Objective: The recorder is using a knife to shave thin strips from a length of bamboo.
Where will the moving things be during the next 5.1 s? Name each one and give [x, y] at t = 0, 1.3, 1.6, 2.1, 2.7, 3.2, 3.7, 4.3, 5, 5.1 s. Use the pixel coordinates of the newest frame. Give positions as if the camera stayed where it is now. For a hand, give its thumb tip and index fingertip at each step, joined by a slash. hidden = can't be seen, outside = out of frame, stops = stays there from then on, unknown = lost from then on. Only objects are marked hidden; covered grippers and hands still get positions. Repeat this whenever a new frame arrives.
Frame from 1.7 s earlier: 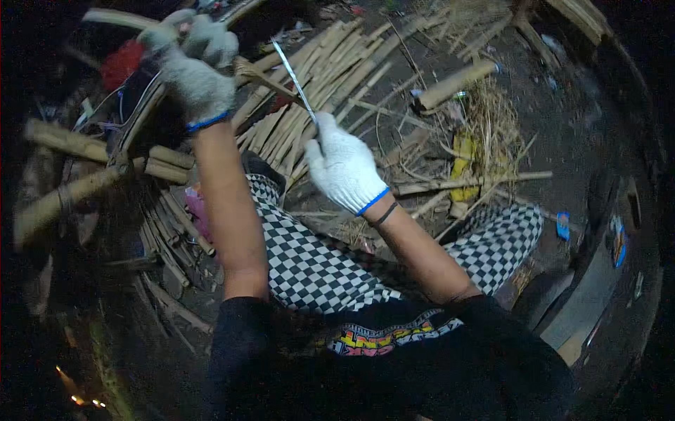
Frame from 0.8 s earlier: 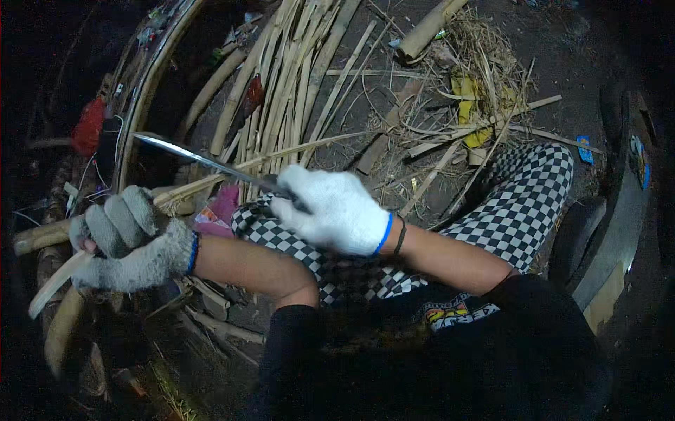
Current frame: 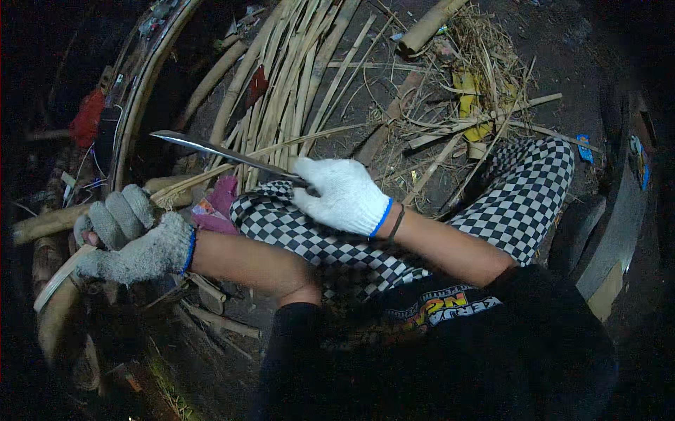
long bamboo strip: [211, 174] [221, 168] [222, 164] [222, 165] [221, 168] [219, 168] [188, 179] [203, 175] [217, 163] [215, 163]
long-bladed knife: [236, 157] [372, 129] [293, 131] [315, 131] [348, 125] [376, 133] [313, 113] [215, 145] [230, 126] [264, 116]
left hand: [71, 259]/[91, 230] [80, 257]/[98, 232] [79, 245]/[95, 227] [82, 248]/[96, 231] [83, 248]/[99, 230] [80, 251]/[96, 235] [70, 235]/[73, 213] [80, 240]/[87, 211] [81, 219]/[93, 208] [82, 221]/[94, 210]
right hand: [310, 192]/[315, 178] [372, 142]/[381, 141] [332, 155]/[335, 148] [355, 153]/[358, 145] [375, 148]/[379, 146] [379, 149]/[389, 149] [352, 158]/[350, 146] [286, 182]/[293, 173] [293, 179]/[296, 167] [305, 162]/[310, 154]

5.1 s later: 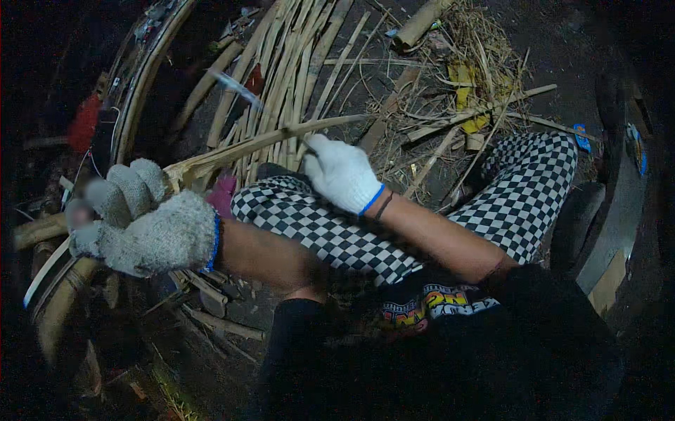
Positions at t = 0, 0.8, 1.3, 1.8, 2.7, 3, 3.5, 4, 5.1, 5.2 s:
long-bladed knife: [266, 111] [258, 134] [338, 116] [361, 120] [337, 122] [361, 117] [369, 123] [386, 124] [274, 127] [264, 130]
left hand: [79, 225]/[91, 212] [85, 223]/[92, 217] [81, 234]/[87, 216] [84, 233]/[94, 226] [83, 234]/[91, 221] [82, 233]/[89, 217] [81, 230]/[88, 218] [76, 249]/[82, 226] [80, 278]/[95, 234] [80, 280]/[96, 235]
right hand: [310, 157]/[314, 149] [318, 159]/[321, 156] [352, 143]/[357, 144] [362, 138]/[366, 136] [355, 135]/[359, 134] [365, 133]/[370, 137] [377, 141]/[381, 142] [391, 146]/[400, 149] [322, 166]/[330, 165] [315, 170]/[321, 165]

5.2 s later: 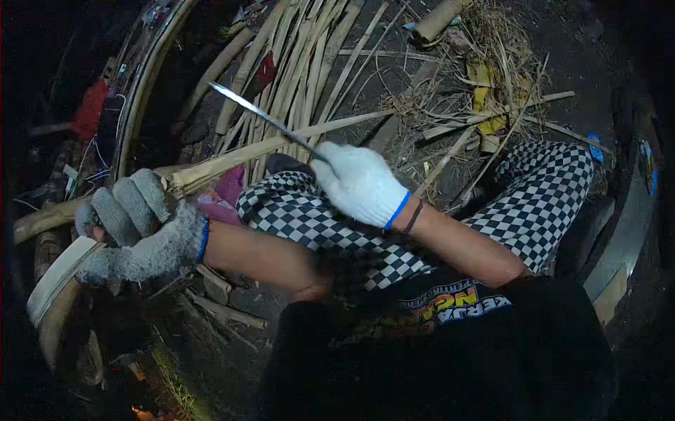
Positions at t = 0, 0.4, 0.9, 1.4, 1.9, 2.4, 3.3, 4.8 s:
long bamboo strip: [230, 160] [233, 161] [237, 158] [242, 155] stops
long-bladed knife: [274, 123] [251, 131] [307, 111] [316, 108] [313, 107] [301, 112] [304, 107] [375, 111]
left hand: [82, 282]/[97, 237] [82, 283]/[97, 236] [81, 277]/[95, 232] [80, 277]/[93, 236] [78, 268]/[94, 230] [81, 262]/[93, 225] [84, 267]/[99, 233] [78, 257]/[96, 228]
right hand: [326, 167]/[332, 163] [315, 171]/[322, 165] [334, 150]/[341, 153] [341, 147]/[346, 149] [348, 146]/[353, 147] [349, 145]/[353, 147] [349, 141]/[350, 140] [380, 134]/[385, 136]

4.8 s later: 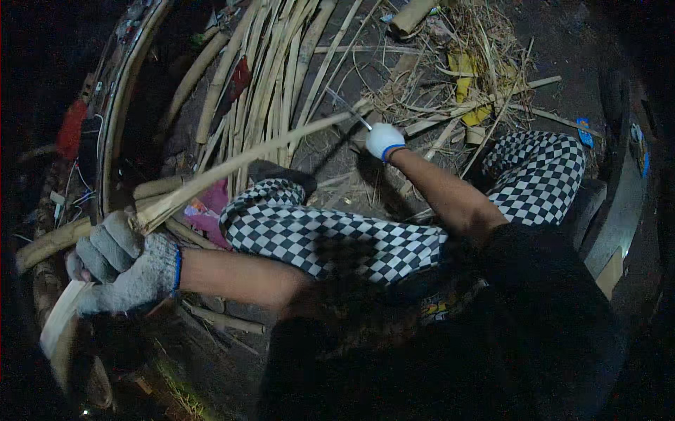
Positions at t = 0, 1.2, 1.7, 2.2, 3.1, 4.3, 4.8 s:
long-bladed knife: [352, 112] [317, 117] [329, 117] [332, 117] [353, 117] [342, 117] [338, 116]
left hand: [71, 304]/[82, 274] [77, 302]/[83, 272] [75, 301]/[83, 272] [72, 289]/[83, 268] unknown
right hand: [360, 135]/[365, 136] [349, 143]/[355, 140] [357, 142]/[362, 138] [354, 139]/[361, 140] [361, 143]/[367, 142] [356, 136]/[364, 137] [355, 143]/[361, 146]

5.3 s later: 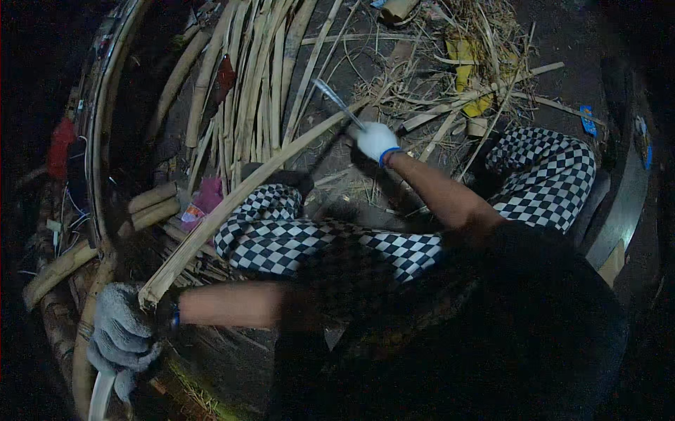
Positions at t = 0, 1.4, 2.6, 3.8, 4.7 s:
long bamboo strip: hidden [218, 137] [294, 49] [278, 51] [277, 47]
long-bladed knife: [342, 106] [393, 146] stops
right hand: [359, 128]/[364, 133] [406, 16]/[387, 38] outside outside outside

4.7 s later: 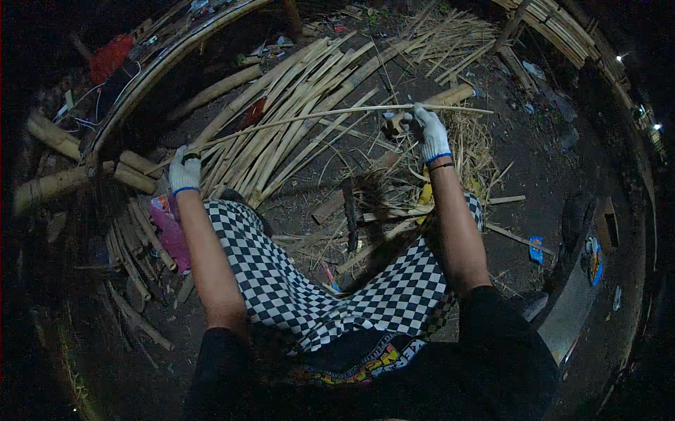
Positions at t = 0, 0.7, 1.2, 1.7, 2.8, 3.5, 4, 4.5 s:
long bamboo strip: [311, 116] [311, 126] [306, 126] [302, 103] [303, 129] [305, 123] [314, 118] [345, 123]
left hand: [188, 149]/[188, 144] [170, 157]/[175, 154] [170, 166]/[173, 168] [183, 167]/[183, 166] [169, 167]/[173, 168] [167, 161]/[171, 161] [191, 138]/[204, 140] [282, 136]/[271, 119]
right hand: [417, 107]/[411, 109] [437, 110]/[421, 113] [428, 110]/[420, 116] [361, 145]/[368, 122] [444, 109]/[438, 116] [403, 107]/[401, 119] [409, 104]/[398, 111] [400, 107]/[389, 111]

